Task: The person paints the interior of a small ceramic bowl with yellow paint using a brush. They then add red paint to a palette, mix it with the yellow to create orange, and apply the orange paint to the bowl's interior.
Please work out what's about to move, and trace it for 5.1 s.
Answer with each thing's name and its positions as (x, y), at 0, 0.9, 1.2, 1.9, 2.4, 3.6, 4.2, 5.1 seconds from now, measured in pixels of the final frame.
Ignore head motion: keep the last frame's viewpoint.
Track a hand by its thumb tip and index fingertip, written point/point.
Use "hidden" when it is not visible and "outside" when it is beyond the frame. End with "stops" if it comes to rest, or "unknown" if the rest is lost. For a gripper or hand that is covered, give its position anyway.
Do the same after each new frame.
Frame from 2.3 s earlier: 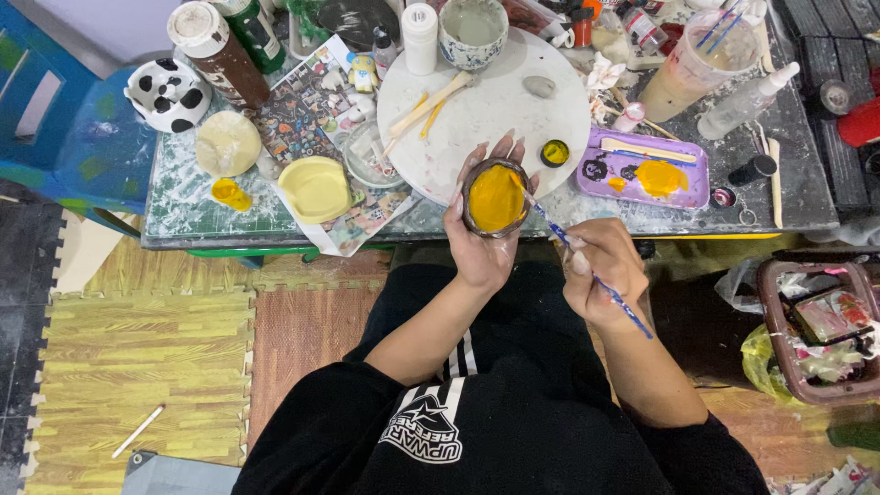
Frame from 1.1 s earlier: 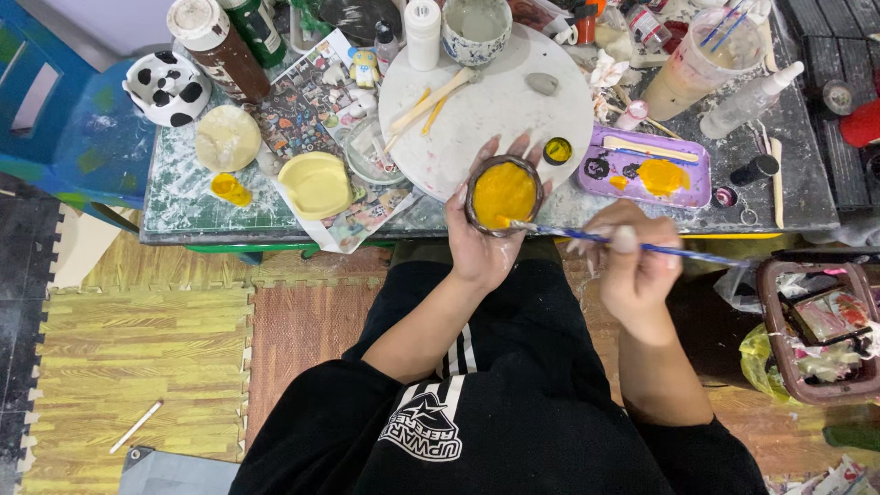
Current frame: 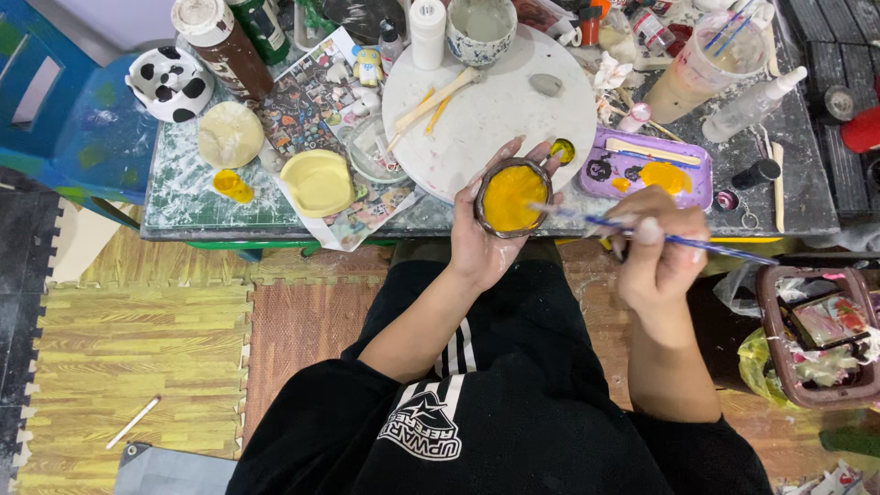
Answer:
blue-handled paintbrush: (649, 235) (606, 252) (603, 255) (601, 262) (621, 242) (625, 246) (574, 271) (578, 247)
right hand: (648, 216)/(644, 216) (583, 240)/(591, 243) (588, 243)/(589, 246) (582, 243)/(589, 247) (615, 225)/(605, 227) (614, 227)/(611, 228) (556, 255)/(563, 258) (570, 249)/(573, 239)

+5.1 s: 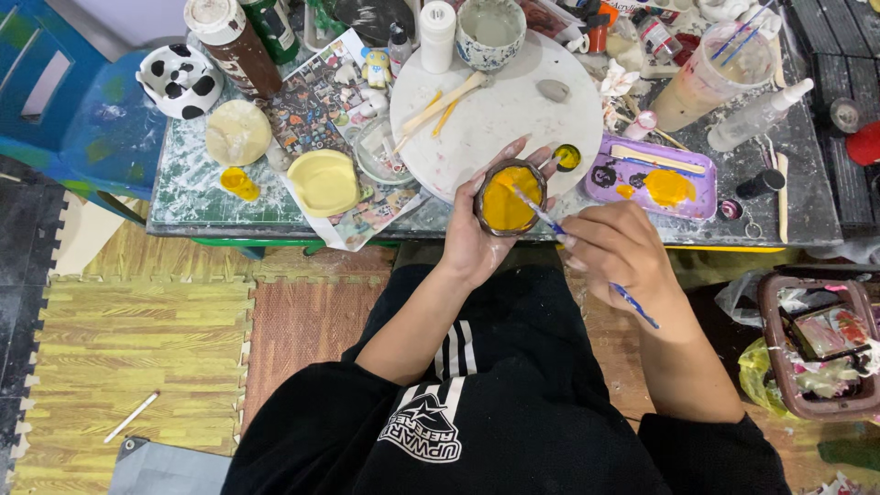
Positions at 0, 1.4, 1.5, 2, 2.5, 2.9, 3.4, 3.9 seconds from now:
blue-handled paintbrush: (582, 252) (587, 277) (604, 272) (603, 250) (593, 272) (613, 272) (592, 268) (583, 265)
right hand: (574, 254)/(578, 243) (569, 259)/(576, 259) (593, 254)/(592, 260) (593, 240)/(592, 235) (579, 258)/(583, 259) (610, 262)/(600, 265) (585, 261)/(578, 263) (566, 251)/(572, 249)

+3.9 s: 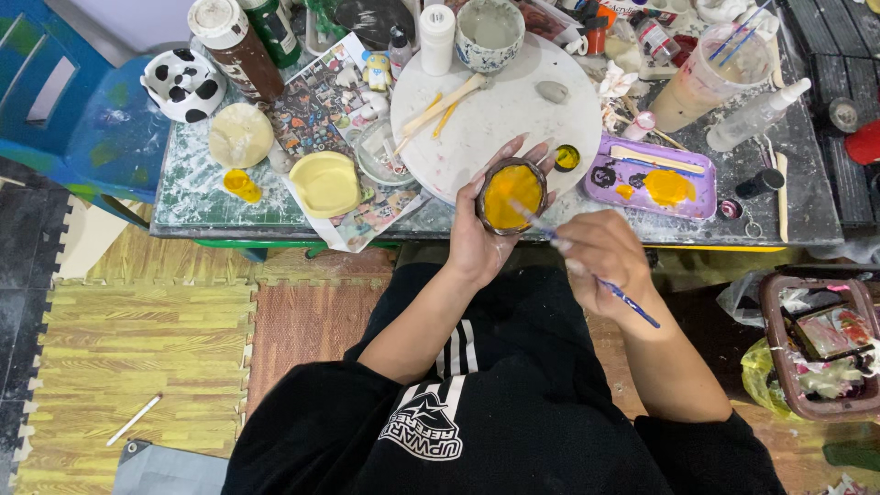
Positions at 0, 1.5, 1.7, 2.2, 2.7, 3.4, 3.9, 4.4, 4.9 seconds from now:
blue-handled paintbrush: (583, 264) (595, 254) (608, 269) (585, 277) (621, 231) (608, 250) (592, 274) (614, 272) (633, 243)
right hand: (566, 250)/(571, 248) (589, 252)/(586, 254) (599, 252)/(591, 262) (568, 265)/(568, 267) (633, 215)/(628, 225) (599, 250)/(594, 242) (591, 265)/(583, 271) (606, 260)/(599, 259) (648, 230)/(638, 233)

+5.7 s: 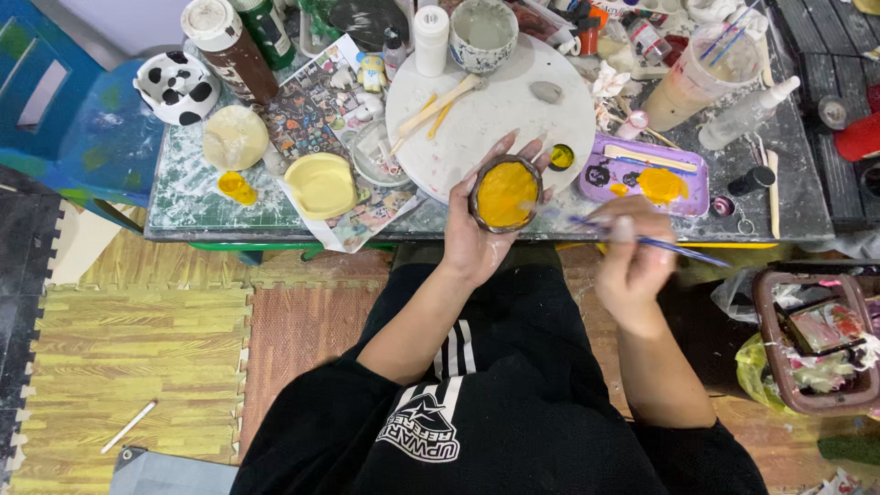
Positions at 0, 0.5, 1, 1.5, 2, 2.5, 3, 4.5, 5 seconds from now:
small dark ceramic bowl with yellow interior: (506, 194) (509, 195) (510, 194) (505, 193) (493, 184) (488, 159) (496, 173) (481, 166) (481, 166)
blue-handled paintbrush: (623, 235) (610, 256) (589, 271) (590, 281) (705, 205) (703, 212) (591, 235) (739, 236) (761, 250)
left hand: (474, 172)/(513, 134) (478, 173)/(518, 134) (478, 173)/(516, 134) (474, 173)/(511, 134) (452, 163)/(499, 130) (464, 127)/(485, 104) (459, 143)/(496, 121) (472, 109)/(483, 81) (595, 26)/(601, 24)
right hand: (625, 221)/(624, 227) (600, 250)/(599, 244) (578, 264)/(576, 268) (588, 278)/(590, 277) (755, 208)/(720, 210) (745, 213)/(715, 215) (600, 229)/(594, 227) (791, 247)/(758, 254) (801, 257)/(767, 252)

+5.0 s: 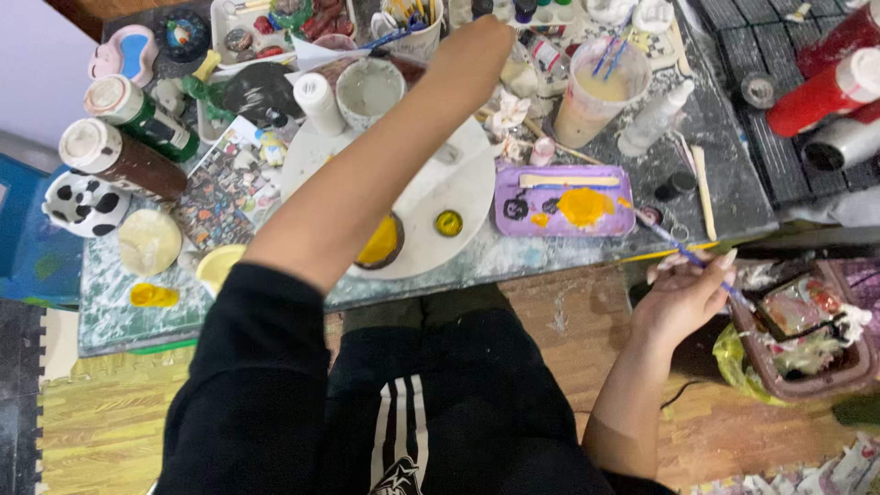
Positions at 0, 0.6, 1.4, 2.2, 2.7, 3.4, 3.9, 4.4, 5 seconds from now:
blue-handled paintbrush: (694, 258) (693, 253) (660, 216) (558, 259) (586, 259) (585, 223) (626, 184) (673, 141) (724, 181)
small jar of red paint: hidden hidden (537, 139) (504, 269) (469, 286) (469, 265) (465, 276) (478, 260) (517, 257)
black paint jar lid: hidden hidden (543, 130) (521, 268) (516, 250) (509, 226) (465, 174) stops
left hand: (488, 54)/(495, 49) (495, 48)/(494, 42) (544, 168)/(548, 83) (500, 312)/(490, 281) (434, 285)/(425, 315) (457, 283)/(450, 316) (456, 304)/(457, 266) (467, 286)/(472, 250) (515, 280)/(517, 245)
right hand: (734, 262)/(702, 259) (743, 254)/(703, 260) (654, 199)/(630, 222) (499, 282)/(521, 261) (537, 275)/(488, 275) (530, 241)/(519, 195) (486, 193)/(514, 153) (653, 154)/(641, 119) (661, 212)/(683, 190)

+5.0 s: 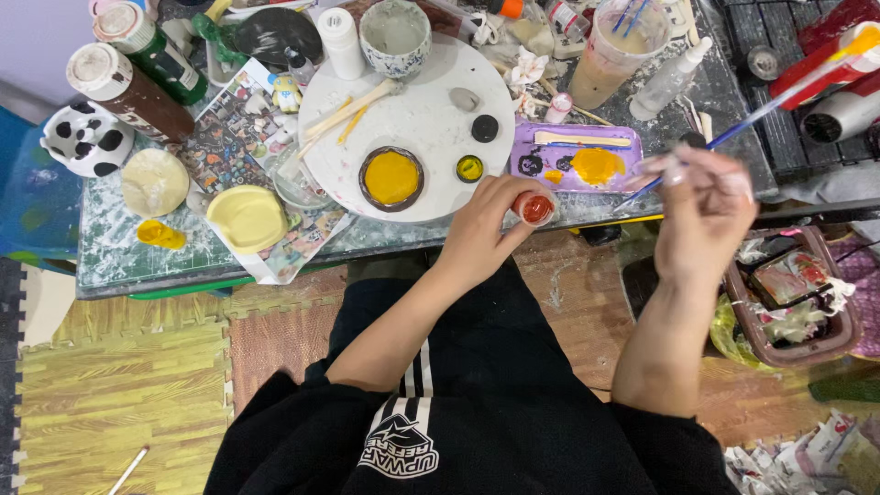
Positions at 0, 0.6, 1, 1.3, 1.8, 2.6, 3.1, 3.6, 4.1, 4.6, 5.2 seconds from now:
blue-handled paintbrush: (743, 124) (727, 173) (728, 183) (723, 199) (710, 191) (695, 187) (723, 23) (635, 16) (636, 13) (642, 3) (644, 10)
small jar of red paint: (533, 209) (527, 207) (524, 210) (509, 201) (432, 97) stops
left hand: (534, 226)/(539, 190) (536, 217)/(536, 181) (532, 221)/(531, 191) (525, 215)/(518, 195) (443, 122)/(424, 88) (482, 84)/(462, 46) (574, 62)/(579, 6) (584, 53)/(581, 5) (583, 60)/(585, 20) (591, 64)/(592, 28) (609, 71)/(605, 29)
right hand: (681, 156)/(702, 136) (669, 185)/(651, 192) (688, 200)/(687, 197) (702, 216)/(705, 201) (743, 205)/(727, 204) (725, 200)/(711, 201) (746, 24)/(741, 25) (626, 29)/(640, 25) (638, 14)/(647, 20) (634, 12)/(640, 19) (633, 14)/(650, 26)

